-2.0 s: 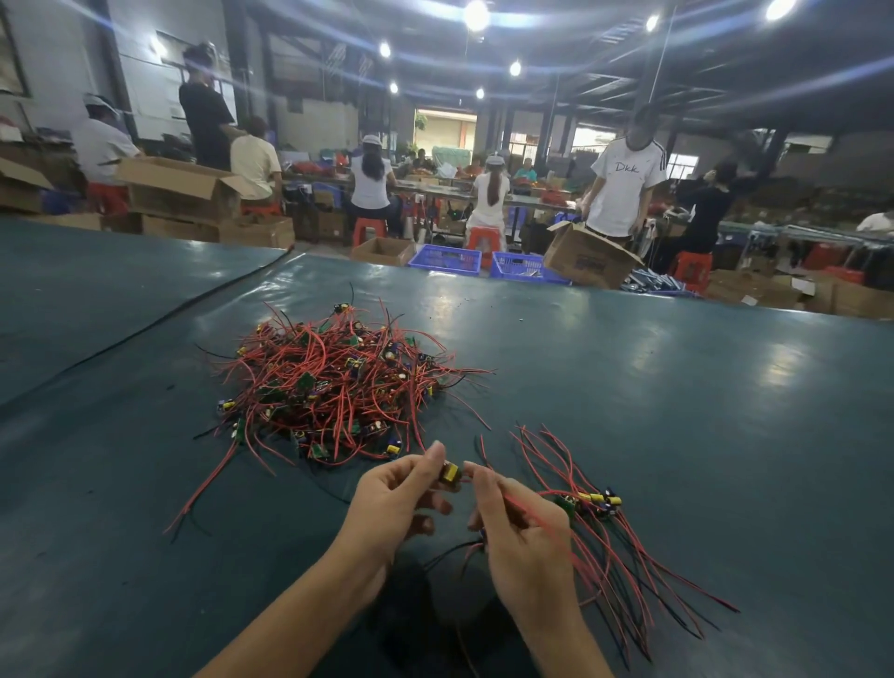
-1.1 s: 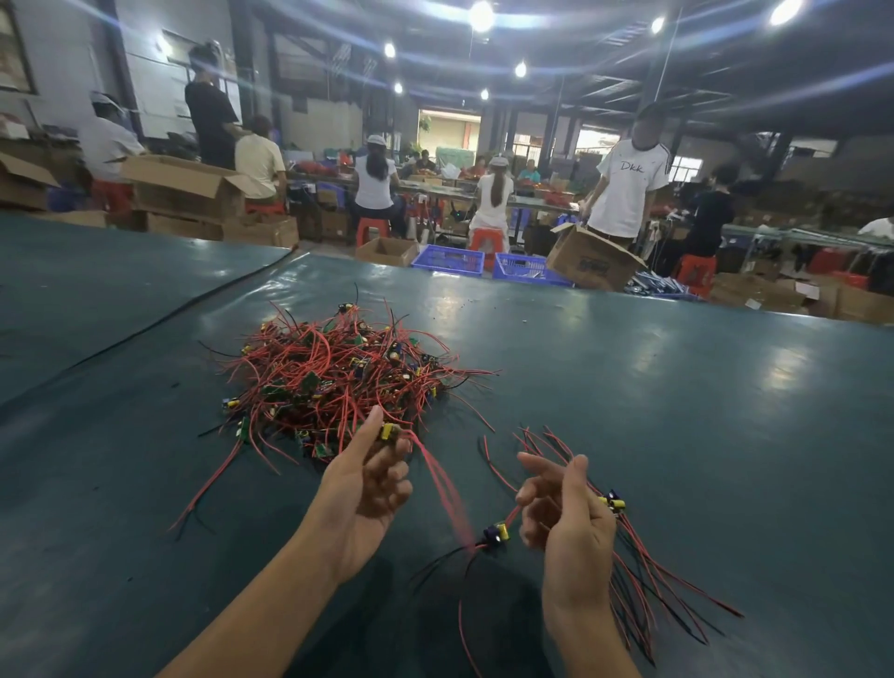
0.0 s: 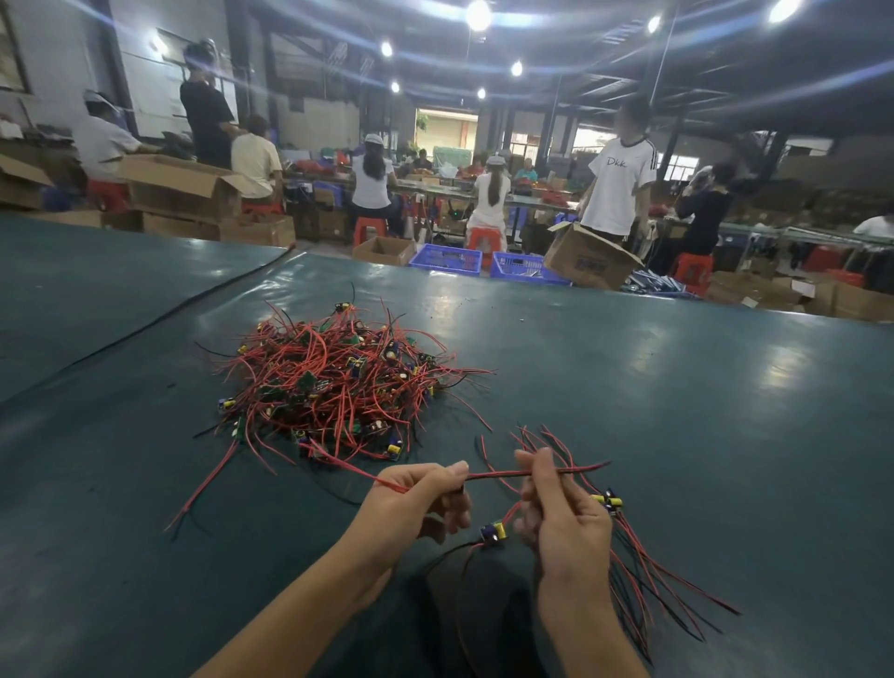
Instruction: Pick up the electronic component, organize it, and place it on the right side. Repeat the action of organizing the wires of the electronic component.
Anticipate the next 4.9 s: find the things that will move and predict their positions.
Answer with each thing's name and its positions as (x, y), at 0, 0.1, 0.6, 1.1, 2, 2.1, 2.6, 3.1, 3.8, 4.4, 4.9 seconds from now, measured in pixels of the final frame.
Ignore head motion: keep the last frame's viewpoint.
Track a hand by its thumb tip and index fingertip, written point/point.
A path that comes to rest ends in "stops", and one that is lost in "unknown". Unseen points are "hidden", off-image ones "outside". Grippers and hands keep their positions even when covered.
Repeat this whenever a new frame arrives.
small circuit board with red and black wires: (454, 482) (451, 480) (455, 483) (444, 479) (538, 470) (550, 462) (561, 470) hidden hidden hidden hidden
small circuit board with red and black wires: hidden hidden hidden hidden hidden hidden hidden hidden (344, 463) (373, 472) (446, 504)
left hand: (469, 470)/(468, 510) (460, 467)/(458, 507) (477, 462)/(468, 513) (447, 445)/(454, 504) (479, 499)/(478, 459) (478, 498)/(485, 487) (531, 570)/(514, 588) (391, 479)/(360, 414) (355, 462)/(355, 439) (416, 453)/(405, 460) (478, 514)/(469, 487)
right hand: (540, 455)/(510, 458) (559, 452)/(531, 458) (520, 456)/(495, 461) (454, 490)/(443, 524) (545, 452)/(520, 488) (560, 449)/(537, 491) (542, 458)/(563, 486) (490, 520)/(516, 537) (474, 501)/(503, 526) (466, 500)/(482, 526) (484, 472)/(444, 526)

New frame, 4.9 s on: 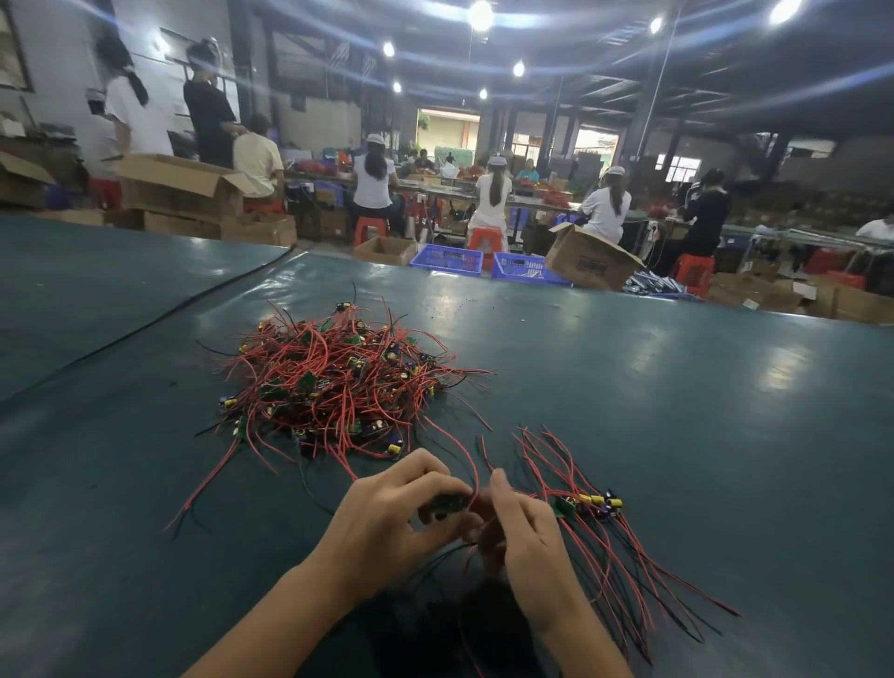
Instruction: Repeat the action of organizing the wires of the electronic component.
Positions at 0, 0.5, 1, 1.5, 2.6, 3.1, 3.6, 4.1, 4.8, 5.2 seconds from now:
small circuit board with red and black wires: (447, 503) (475, 496) (465, 489) (450, 497) (476, 508) (455, 498) (463, 504) (424, 444) (485, 486) (448, 484)
left hand: (479, 513)/(470, 486) (470, 492)/(444, 527) (460, 476)/(469, 495) (454, 471)/(462, 504) (483, 492)/(488, 505) (466, 479)/(461, 519) (478, 488)/(473, 524) (420, 428)/(436, 453) (473, 480)/(476, 508) (485, 471)/(486, 517)
right hand: (485, 472)/(446, 525) (479, 478)/(472, 492) (476, 483)/(465, 490) (449, 501)/(443, 498) (489, 470)/(466, 487) (562, 454)/(539, 459) (517, 463)/(498, 470) (569, 443)/(539, 448) (490, 468)/(468, 475) (468, 475)/(451, 478)

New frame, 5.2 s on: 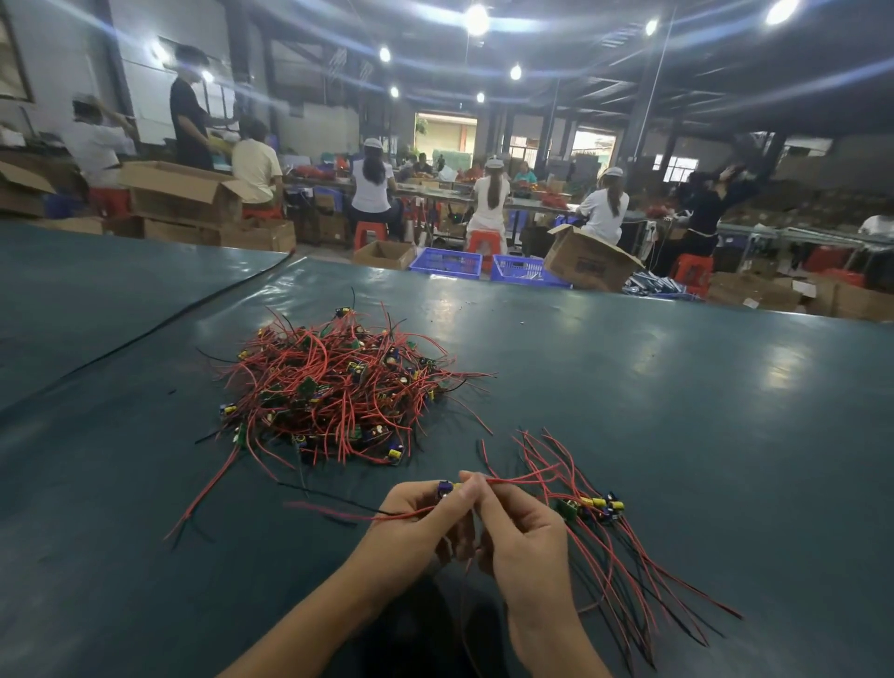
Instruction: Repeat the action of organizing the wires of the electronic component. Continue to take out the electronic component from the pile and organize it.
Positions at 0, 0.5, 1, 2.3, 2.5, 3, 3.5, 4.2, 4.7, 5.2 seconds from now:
small circuit board with red and black wires: hidden hidden hidden hidden hidden hidden (351, 366) (452, 500) (450, 491) (441, 497)
left hand: (485, 477)/(486, 522) (481, 483)/(476, 542) (482, 491)/(475, 549) (356, 467)/(348, 428) (345, 458)/(340, 437) (358, 389)/(352, 368) (344, 373)/(346, 354) (444, 487)/(431, 458) (412, 467)/(430, 484) (443, 484)/(450, 513)
right hand: (468, 480)/(450, 484) (562, 454)/(545, 454) (536, 465)/(534, 465) (522, 489)/(546, 457) (502, 492)/(523, 456) (481, 495)/(500, 453) (462, 497)/(479, 455) (466, 482)/(450, 493) (482, 479)/(460, 481) (499, 476)/(484, 477)

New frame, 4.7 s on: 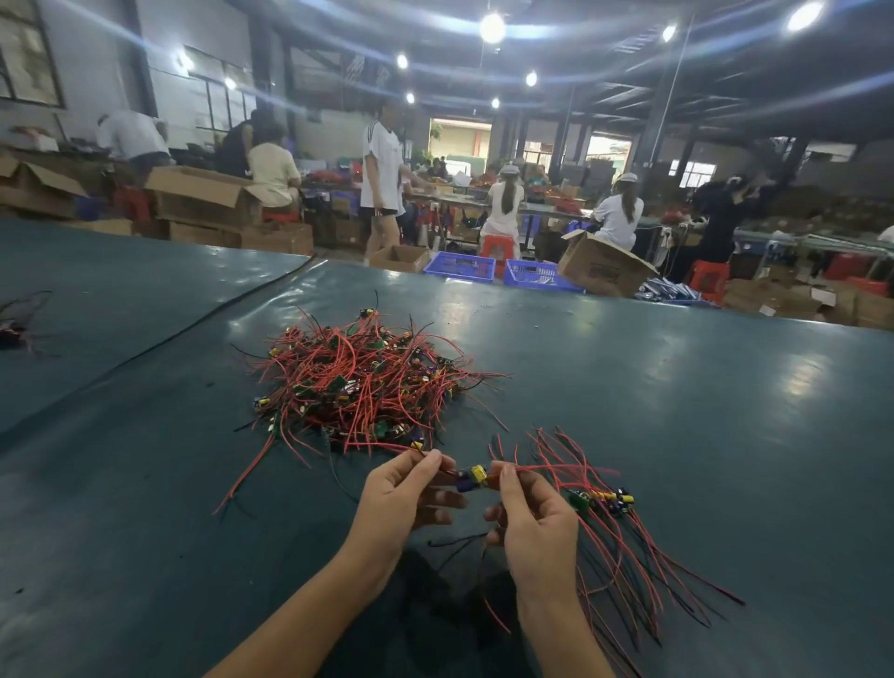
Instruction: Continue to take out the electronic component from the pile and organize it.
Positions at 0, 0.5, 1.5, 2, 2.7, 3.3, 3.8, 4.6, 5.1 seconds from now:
small circuit board with red and black wires: (472, 477) (464, 481) (452, 445) (469, 508) (453, 472) (454, 471) (465, 479) (538, 550) hidden
left hand: (436, 454)/(453, 470) (467, 467)/(473, 495) (447, 449)/(460, 462) (477, 476)/(482, 504) (474, 473)/(475, 512) (472, 474)/(468, 517) (478, 486)/(465, 532) (447, 500)/(472, 485) (341, 414)/(327, 375)
right hand: (502, 466)/(482, 467) (517, 465)/(503, 464) (514, 455)/(512, 437) (466, 468)/(438, 483) (464, 477)/(452, 475) (516, 457)/(508, 459) (506, 458)/(490, 463) (579, 465)/(588, 464) (503, 466)/(542, 423)

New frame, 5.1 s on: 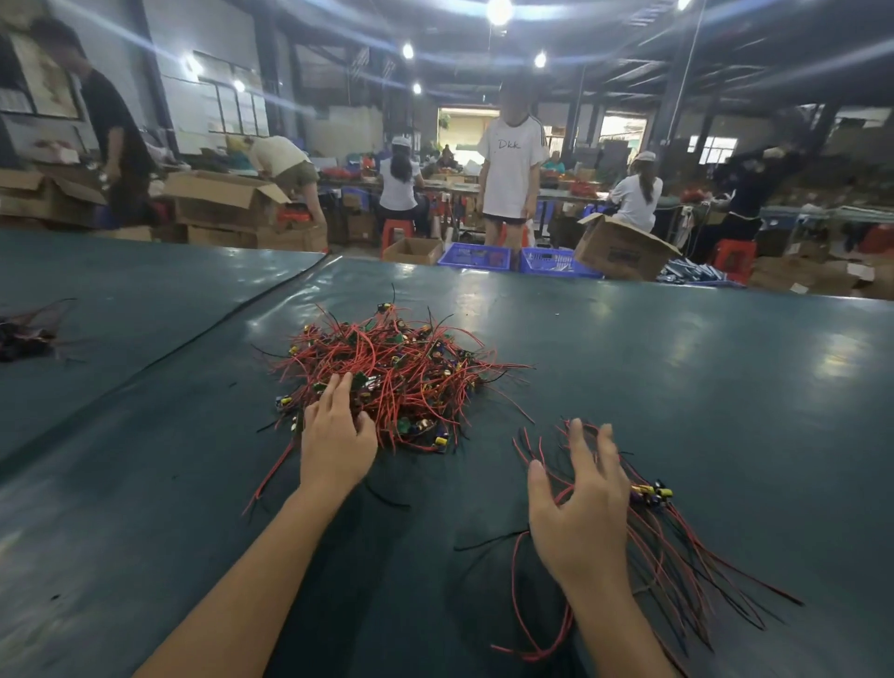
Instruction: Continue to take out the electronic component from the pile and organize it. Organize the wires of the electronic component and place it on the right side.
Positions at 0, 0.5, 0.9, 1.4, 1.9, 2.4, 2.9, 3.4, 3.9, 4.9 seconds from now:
small circuit board with red and black wires: hidden hidden (507, 467) (521, 472) (498, 464) (500, 462) (450, 431) (504, 509) (509, 484) (504, 480)
left hand: (362, 412)/(347, 373) (377, 406)/(374, 397) (498, 468)/(509, 448) (505, 462)/(488, 527) (497, 461)/(492, 479) (504, 459)/(499, 478) (450, 425)/(459, 436) (506, 489)/(489, 507) (505, 493)/(510, 508) (511, 464)/(508, 514)
right hand: (533, 462)/(573, 417) (523, 465)/(563, 416) (518, 451)/(493, 485) (534, 451)/(516, 463) (536, 453)/(522, 466) (525, 444)/(511, 454) (618, 430)/(560, 429) (497, 467)/(478, 467) (510, 466)/(502, 468) (512, 454)/(500, 461)

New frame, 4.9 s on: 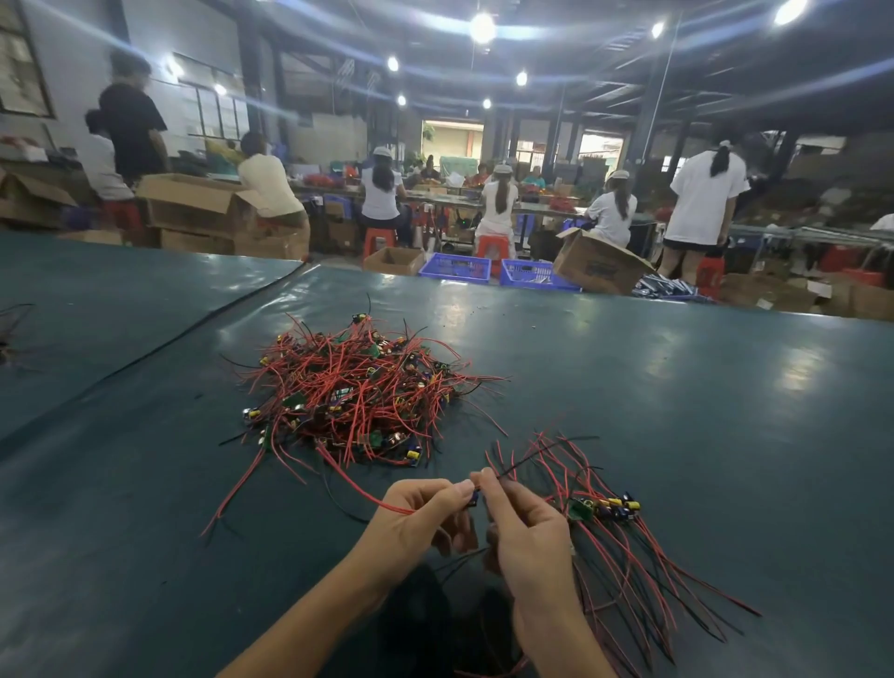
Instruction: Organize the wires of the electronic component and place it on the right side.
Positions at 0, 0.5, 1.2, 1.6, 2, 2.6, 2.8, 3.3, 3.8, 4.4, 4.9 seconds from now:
small circuit board with red and black wires: (471, 496) (449, 500) (508, 568) hidden hidden hidden hidden hidden hidden hidden hidden
small circuit board with red and black wires: hidden hidden hidden hidden hidden (485, 459) (469, 466) (456, 486) (434, 444) (475, 484) (446, 476)
left hand: (478, 481)/(475, 531) (459, 486)/(442, 529) (417, 491)/(435, 475) (368, 459)/(363, 433) (402, 456)/(408, 460) (449, 456)/(451, 493) (438, 453)/(470, 489) (460, 466)/(480, 498) (441, 458)/(442, 443) (471, 466)/(482, 469) (462, 468)/(472, 494)
right hand: (481, 470)/(468, 476) (612, 465)/(591, 468) (498, 476)/(495, 476) (473, 515)/(472, 508) (464, 505)/(461, 503) (481, 486)/(465, 471) (462, 500)/(440, 477) (472, 514)/(452, 486) (505, 480)/(509, 467) (492, 471)/(470, 465) (564, 454)/(540, 456)

